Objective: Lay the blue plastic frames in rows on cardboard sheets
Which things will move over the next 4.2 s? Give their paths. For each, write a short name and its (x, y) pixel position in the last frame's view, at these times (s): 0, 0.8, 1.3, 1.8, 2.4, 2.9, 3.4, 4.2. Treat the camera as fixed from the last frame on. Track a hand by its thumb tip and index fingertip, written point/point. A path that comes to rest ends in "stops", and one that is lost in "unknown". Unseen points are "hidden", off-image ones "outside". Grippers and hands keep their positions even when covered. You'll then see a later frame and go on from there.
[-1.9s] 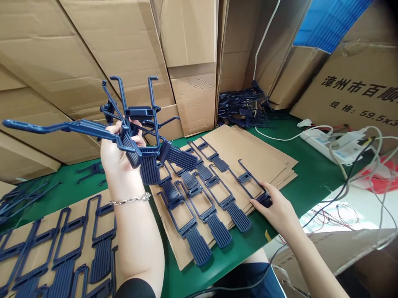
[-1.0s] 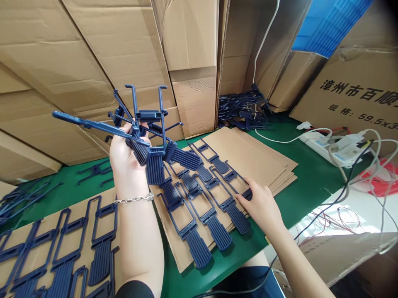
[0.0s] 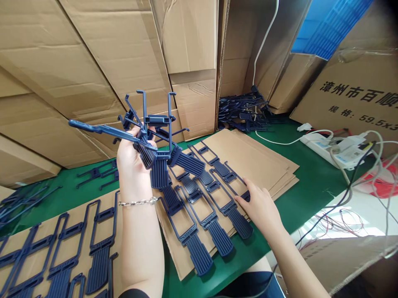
blue plastic frame: hidden hidden (218, 143) (252, 128) (279, 137) (244, 159) (247, 161) (226, 151)
bunch of blue plastic frames: (146, 139) (160, 142) (179, 146) (148, 138) (102, 142) (110, 143) (116, 146) (120, 145)
left hand: (139, 128)/(140, 126) (156, 127)/(155, 122) (185, 131)/(186, 128) (144, 127)/(145, 120) (89, 135)/(89, 130) (96, 132)/(102, 128) (98, 134)/(104, 131) (103, 134)/(109, 133)
right hand: (239, 194)/(244, 179) (236, 172)/(240, 156) (204, 141)/(203, 139) (264, 124)/(258, 131) (294, 126)/(282, 132) (248, 152)/(246, 142) (249, 171)/(251, 158) (233, 161)/(233, 154)

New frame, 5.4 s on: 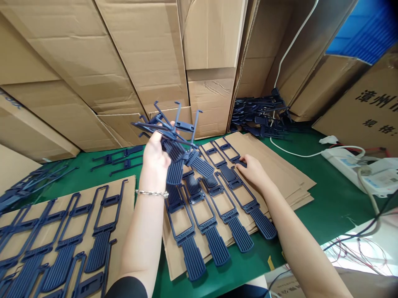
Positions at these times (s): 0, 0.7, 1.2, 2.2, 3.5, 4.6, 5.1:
blue plastic frame: hidden (178, 134) (179, 116) outside (285, 169) (272, 180) (262, 191)
bunch of blue plastic frames: (171, 141) (184, 146) (186, 148) (144, 139) (144, 140) (167, 144) (168, 143)
left hand: (166, 127)/(168, 119) (184, 129)/(188, 121) (182, 127)/(186, 128) (128, 130)/(127, 127) (128, 135)/(129, 134) (151, 132)/(151, 131) (155, 131)/(156, 131)
right hand: (238, 164)/(239, 162) (188, 154)/(184, 130) (197, 129)/(192, 127) outside (275, 139)/(279, 148) (273, 191)/(280, 179) (264, 198)/(268, 183)

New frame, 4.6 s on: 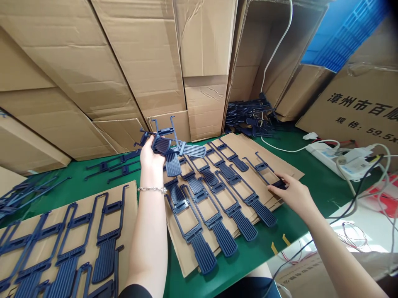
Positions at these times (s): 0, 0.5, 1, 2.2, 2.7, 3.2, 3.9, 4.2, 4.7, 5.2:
blue plastic frame: (267, 174) (260, 184) (259, 184) (267, 188) stops
blue plastic frame: hidden hidden hidden (192, 150) (204, 141) (274, 147) (249, 152) (245, 151) stops
blue plastic frame: hidden hidden hidden hidden hidden (181, 143) (180, 141) (179, 140) (185, 144) (214, 169)
bunch of blue plastic frames: (168, 147) (169, 146) hidden (184, 145) (187, 143) (157, 140) (157, 139) (157, 139) (162, 140) (193, 139)
right hand: (269, 184)/(274, 173) (262, 191)/(264, 177) (259, 184)/(262, 174) (197, 167)/(200, 150) (218, 156)/(210, 152) (282, 153)/(285, 155) (258, 164)/(260, 159) (254, 163)/(254, 158) (252, 161)/(251, 156) (215, 172)/(208, 164)

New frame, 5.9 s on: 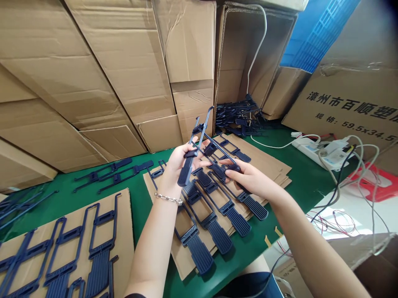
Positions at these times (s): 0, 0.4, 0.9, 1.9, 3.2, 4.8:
blue plastic frame: (224, 157) (243, 158) (255, 160) (265, 172) (264, 172) (269, 174)
bunch of blue plastic frames: (194, 149) (203, 160) (180, 145) (154, 140) (154, 139) hidden
left hand: (198, 151)/(202, 136) (199, 163)/(213, 148) (177, 153)/(190, 133) (159, 142)/(159, 126) (159, 143)/(155, 129) unknown
right hand: (226, 171)/(218, 161) (253, 170)/(249, 154) (257, 171)/(262, 155) (268, 179)/(273, 171) (264, 176)/(269, 170) (316, 202)/(313, 194)

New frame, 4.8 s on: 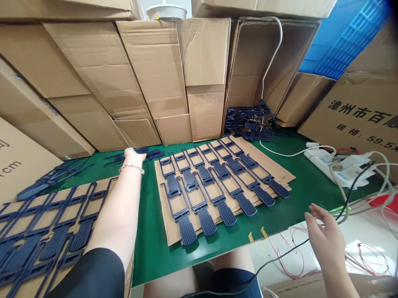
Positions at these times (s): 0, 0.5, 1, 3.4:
blue plastic frame: (235, 191) (235, 191) (235, 191) (224, 199)
blue plastic frame: (224, 155) (224, 155) (224, 155) (203, 162)
blue plastic frame: (252, 185) (252, 185) (252, 185) (239, 194)
blue plastic frame: (237, 151) (237, 151) (237, 151) (217, 157)
brown cardboard sheet: (221, 182) (221, 182) (221, 182) (189, 189)
right hand: (307, 211)/(309, 205) (273, 162)/(270, 163) unknown

